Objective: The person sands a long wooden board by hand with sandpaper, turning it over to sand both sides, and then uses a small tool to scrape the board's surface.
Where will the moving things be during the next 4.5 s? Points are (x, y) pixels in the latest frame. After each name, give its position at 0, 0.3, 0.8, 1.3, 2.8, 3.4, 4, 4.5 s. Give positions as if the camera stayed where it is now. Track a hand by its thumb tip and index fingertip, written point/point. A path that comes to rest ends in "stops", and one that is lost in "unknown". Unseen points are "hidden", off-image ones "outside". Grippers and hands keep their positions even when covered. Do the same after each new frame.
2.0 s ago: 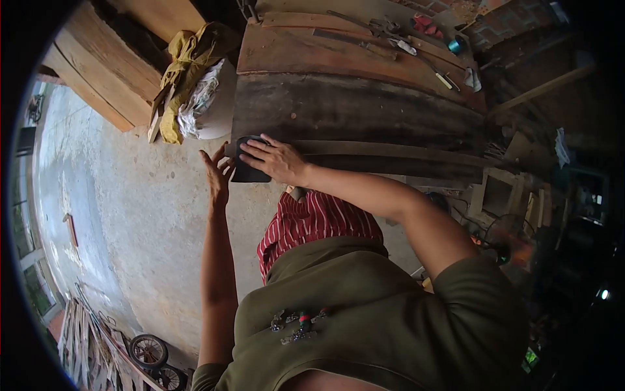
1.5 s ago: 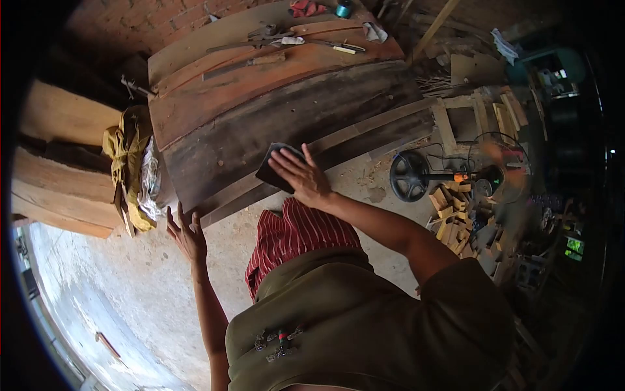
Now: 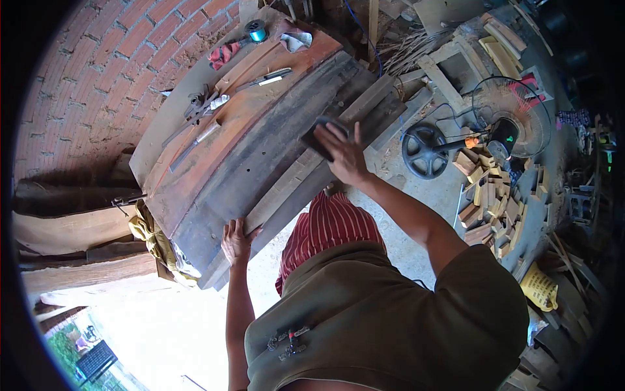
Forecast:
long narrow curved wooden plank: (308, 163) (308, 160) (295, 164) (299, 158) (276, 170) (274, 180) (290, 166) (292, 159)
dark sandpaper piece: (323, 139) (381, 74) (362, 79) (372, 70) (325, 106) (292, 120) (281, 188) (316, 130)
left hand: (260, 230)/(243, 220) (258, 227)/(241, 219) (254, 228)/(235, 210) (254, 229)/(235, 208) (244, 221)/(233, 216) (247, 217)/(239, 218) (265, 225)/(240, 211) (270, 219)/(243, 206)
right hand: (333, 148)/(326, 122) (379, 84)/(382, 70) (356, 89)/(362, 74) (369, 81)/(371, 68) (327, 118)/(320, 99) (295, 131)/(288, 119) (300, 192)/(270, 181) (323, 141)/(310, 119)

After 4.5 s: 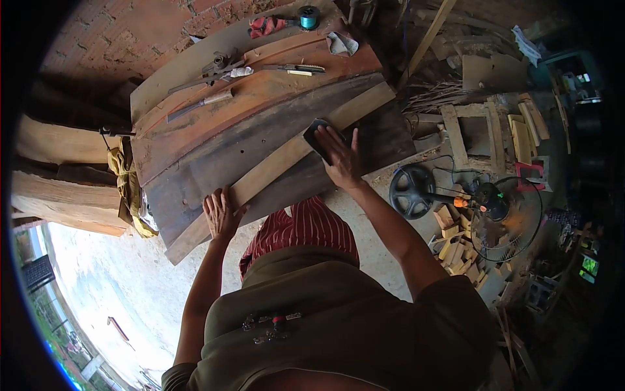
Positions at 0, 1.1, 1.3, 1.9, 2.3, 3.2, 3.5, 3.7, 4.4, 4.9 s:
long narrow curved wooden plank: (288, 155) (283, 154) (277, 177) (284, 220) (264, 254) (231, 354) (209, 367) (204, 375) (167, 328) (134, 272)
dark sandpaper piece: (324, 141) (355, 113) (359, 117) (371, 142) (306, 149) hidden hidden hidden hidden hidden
left hand: (246, 207)/(225, 185) (254, 229)/(249, 218) (256, 237)/(242, 219) (261, 251)/(240, 228) (253, 280)/(232, 265) (259, 353)/(240, 355) (246, 358)/(233, 361) (234, 364)/(226, 369) (164, 331)/(170, 324) (133, 275)/(137, 264)
right hand: (326, 154)/(323, 128) (353, 127)/(361, 112) (356, 129)/(369, 119) (364, 150)/(369, 131) (315, 149)/(320, 123) (155, 381)/(136, 375) outside outside (139, 351)/(150, 354) (96, 283)/(105, 288)

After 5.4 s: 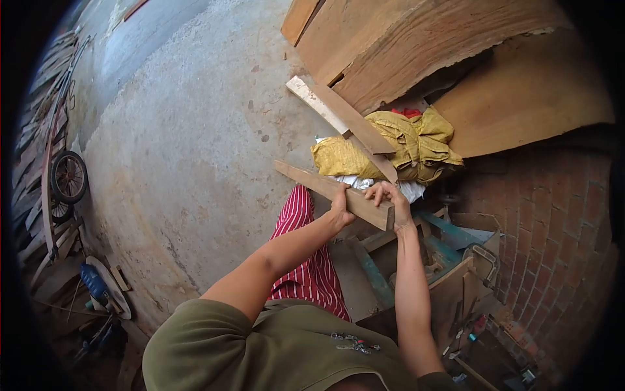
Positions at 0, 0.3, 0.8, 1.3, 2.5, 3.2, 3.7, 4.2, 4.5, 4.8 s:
long narrow curved wooden plank: (334, 191) (346, 181) (353, 180) (349, 173) (354, 175) stops
wide thin wooden board: (353, 119) (353, 119) (352, 109) (388, 148) (364, 336) (402, 311) (393, 304) stops
red and gray work glove: (478, 324) (478, 324) (478, 324) (478, 324) (478, 324) (478, 324) (478, 324) (481, 321) (445, 349) (423, 350)
left hand: (350, 182)/(361, 188) (383, 176)/(387, 182) (386, 173)/(397, 182) (336, 167)/(364, 180) (283, 293)/(290, 291) (324, 314)/(326, 305) (296, 340)/(294, 331) (338, 350)/(333, 339) (338, 338)/(331, 329) (347, 321)/(339, 309)
right hand: (385, 183)/(377, 201) (397, 148)/(405, 144) (375, 120)/(370, 126) (419, 188)/(410, 193) outside/(367, 387) (426, 367)/(422, 360) (466, 343)/(471, 341) (480, 323)/(481, 320) (446, 353)/(448, 347) (419, 352)/(432, 349)

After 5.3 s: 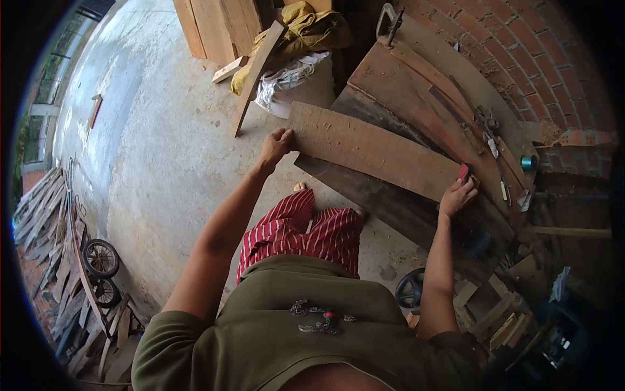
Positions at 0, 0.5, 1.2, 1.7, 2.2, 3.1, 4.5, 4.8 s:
wide thin wooden board: (376, 152) (370, 163) (371, 164) (369, 165) (369, 164) (361, 161) (367, 162) (368, 162)
red and gray work glove: (464, 175) (277, 137) (268, 137) (424, 183) (441, 164) (367, 148) (301, 114) (275, 131)
left hand: (292, 130)/(296, 135) (269, 141)/(275, 145) (267, 142)/(270, 142) (271, 144)/(273, 142) (273, 140)/(261, 133) (246, 135)/(265, 144) (239, 143)/(272, 152) (235, 142)/(273, 151)
right hand: (460, 179)/(470, 176) (284, 146)/(287, 134) (276, 144)/(277, 132) (418, 196)/(429, 190) (438, 176)/(447, 169) (369, 144)/(374, 131) (305, 120)/(308, 103) (282, 137)/(281, 118)

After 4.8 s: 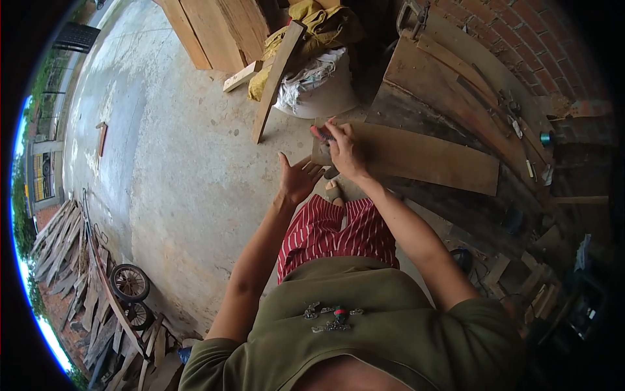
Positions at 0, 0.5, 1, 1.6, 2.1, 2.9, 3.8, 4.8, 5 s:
red and gray work glove: (323, 135) (381, 124) (373, 132) (308, 138) (413, 158) (336, 147) (424, 155) (362, 190) (465, 188)
left hand: (279, 151)/(317, 155) (281, 155)/(311, 157) (270, 158)/(290, 157) (301, 158)/(306, 153) (310, 152)/(312, 151) (308, 141)/(315, 144) (320, 144)/(318, 139) (316, 137)/(313, 133) (322, 135)/(322, 130)
right hand: (331, 141)/(328, 122) (386, 131)/(390, 114) (380, 141)/(383, 120) (320, 140)/(318, 124) (408, 175)/(422, 158) (344, 154)/(342, 136) (438, 164)/(440, 152) (368, 187)/(356, 172) (473, 188)/(471, 173)

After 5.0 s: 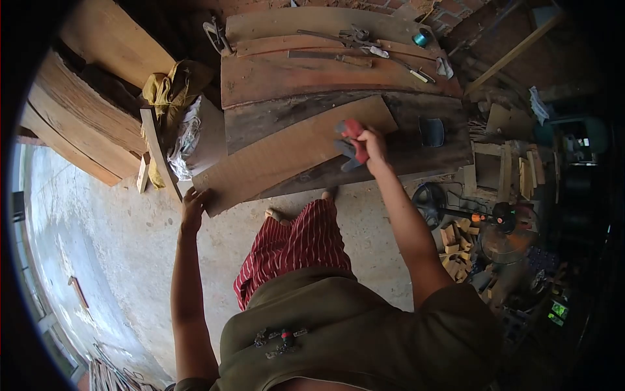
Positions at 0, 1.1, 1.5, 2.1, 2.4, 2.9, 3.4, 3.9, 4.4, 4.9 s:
wide thin wooden board: (295, 152) (290, 169) (291, 170) (290, 169) (285, 173) (291, 173) (290, 170) (290, 172) (285, 168) (298, 162)
red and gray work glove: (353, 143) (403, 158) (385, 132) (342, 123) (351, 122) (278, 152) (215, 168) (227, 150) (277, 130) (218, 179)
left hand: (205, 190)/(205, 184) (190, 225)/(179, 214) (206, 211)/(194, 210) (229, 210)/(189, 205) (214, 205)/(195, 205) (212, 205)/(199, 204) (213, 199)/(196, 202) (215, 201)/(199, 205) (203, 197)/(197, 192) (218, 208)/(197, 200)
right hand: (358, 138)/(350, 125) (406, 141)/(396, 133) (393, 134)/(395, 123) (350, 127)/(349, 112) (362, 122)/(362, 112) (282, 150)/(281, 144) (219, 170)/(220, 164) (219, 166)/(222, 160) (285, 133)/(281, 123) (223, 186)/(221, 170)

